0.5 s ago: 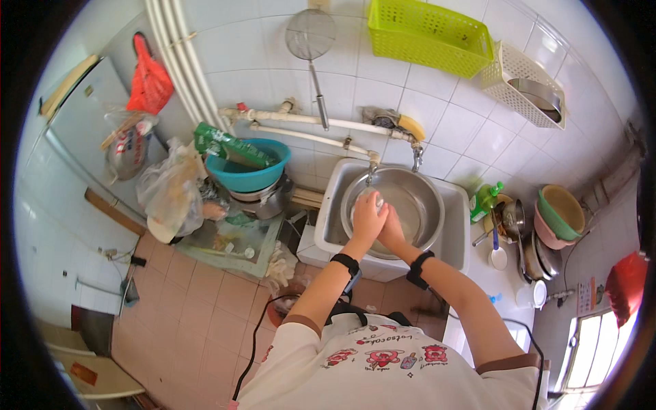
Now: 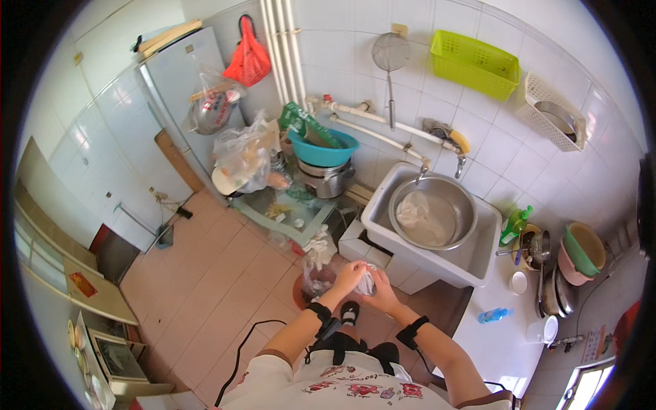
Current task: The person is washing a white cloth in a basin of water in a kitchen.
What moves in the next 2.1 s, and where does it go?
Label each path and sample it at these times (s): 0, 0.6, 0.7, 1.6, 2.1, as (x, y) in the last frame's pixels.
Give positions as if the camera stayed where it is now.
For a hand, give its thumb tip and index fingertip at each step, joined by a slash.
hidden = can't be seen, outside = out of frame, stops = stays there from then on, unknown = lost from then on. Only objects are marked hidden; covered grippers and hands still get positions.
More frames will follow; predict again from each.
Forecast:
white cloth: (365, 283) (249, 319) (218, 328) (124, 325) (90, 292)
left hand: (365, 264)/(365, 265) (241, 306)/(247, 304) (208, 320)/(216, 318) (111, 316)/(116, 317) (82, 293)/(85, 292)
right hand: (361, 296)/(369, 266) (248, 324)/(240, 308) (217, 332)/(210, 321) (113, 311)/(116, 313) (90, 284)/(90, 284)

